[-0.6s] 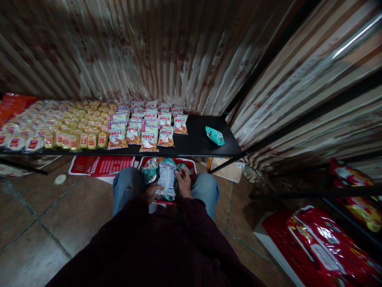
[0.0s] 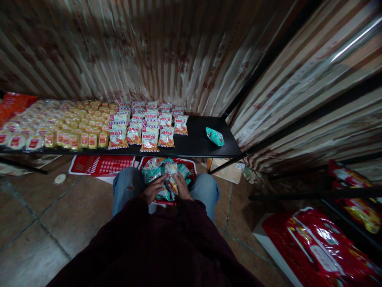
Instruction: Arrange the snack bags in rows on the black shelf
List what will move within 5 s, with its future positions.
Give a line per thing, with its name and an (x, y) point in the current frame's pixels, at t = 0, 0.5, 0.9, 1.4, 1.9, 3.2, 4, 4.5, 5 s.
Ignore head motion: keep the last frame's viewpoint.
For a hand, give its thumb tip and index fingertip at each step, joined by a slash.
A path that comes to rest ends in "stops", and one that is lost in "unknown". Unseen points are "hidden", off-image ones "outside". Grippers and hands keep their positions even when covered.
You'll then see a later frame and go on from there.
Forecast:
white and orange snack bag with striped edges: (171, 178) (170, 177) (167, 179) (165, 186) (169, 176) (185, 153) (186, 143) (187, 137) (185, 134)
left hand: (163, 184)/(167, 176) (160, 179)/(162, 176) (158, 173)/(159, 172) (153, 177)/(153, 172) (164, 175)/(165, 174) (183, 153)/(181, 149) (182, 144)/(178, 138) (185, 145)/(183, 134) (184, 145)/(182, 135)
right hand: (174, 175)/(171, 169) (173, 176)/(171, 170) (170, 179)/(167, 175) (168, 183)/(168, 176) (173, 176)/(170, 172) (188, 156)/(188, 153) (192, 141)/(189, 144) (192, 136)/(190, 138) (189, 134)/(189, 135)

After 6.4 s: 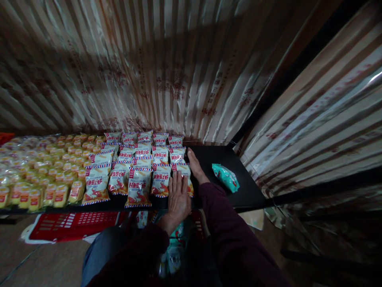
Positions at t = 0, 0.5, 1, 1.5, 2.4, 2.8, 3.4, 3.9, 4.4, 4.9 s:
left hand: (186, 195)/(187, 176) (186, 192)/(187, 175) (185, 193)/(186, 175) (173, 191)/(168, 176) (159, 196)/(156, 181) (147, 195)/(143, 181) (148, 194)/(143, 181) (146, 196)/(139, 181) (144, 196)/(136, 181) (145, 198)/(136, 183)
right hand: (189, 151)/(187, 148) (185, 148)/(183, 145) (185, 150)/(186, 146) (169, 170)/(168, 162) (158, 171)/(156, 162) (144, 175)/(142, 169) (141, 169)/(142, 163) (139, 170)/(140, 164) (139, 172)/(139, 166) (137, 177)/(137, 169)

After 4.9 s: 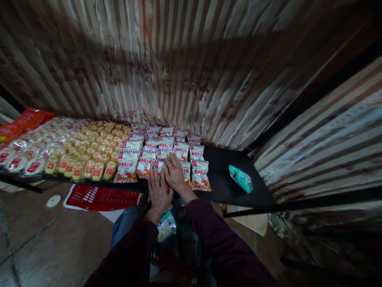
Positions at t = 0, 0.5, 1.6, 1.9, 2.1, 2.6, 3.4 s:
left hand: (170, 185)/(163, 171) (170, 185)/(162, 172) (170, 190)/(161, 176) (170, 189)/(160, 176) (170, 189)/(160, 175) (167, 188)/(157, 175) (162, 193)/(154, 180)
right hand: (165, 166)/(163, 159) (165, 170)/(163, 163) (177, 192)/(176, 181) (176, 192)/(176, 181) (176, 192)/(176, 180) (174, 189)/(173, 179) (184, 206)/(179, 195)

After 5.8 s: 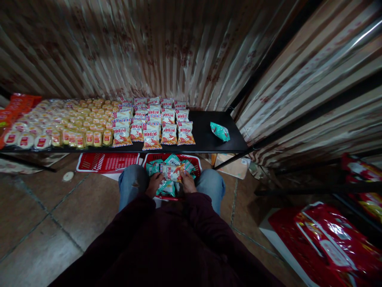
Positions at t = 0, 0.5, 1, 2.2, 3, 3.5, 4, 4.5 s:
left hand: (163, 173)/(163, 175) (159, 167)/(160, 170) (160, 164)/(159, 167) unknown

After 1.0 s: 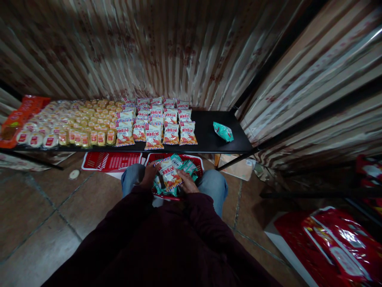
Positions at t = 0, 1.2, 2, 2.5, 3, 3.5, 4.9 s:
white and orange snack bag with striped edges: (169, 175) (171, 172) (168, 173) (168, 173) (167, 173) (172, 171) (172, 165)

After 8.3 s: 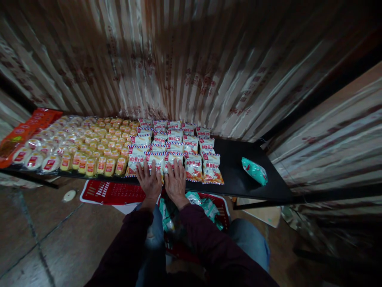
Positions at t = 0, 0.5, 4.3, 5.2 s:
left hand: (158, 171)/(154, 161) (159, 171)/(155, 160) (184, 225)/(185, 214) (176, 221)/(173, 215)
right hand: (167, 175)/(167, 163) (167, 174)/(167, 162) (194, 222)/(190, 216) (186, 236)/(182, 226)

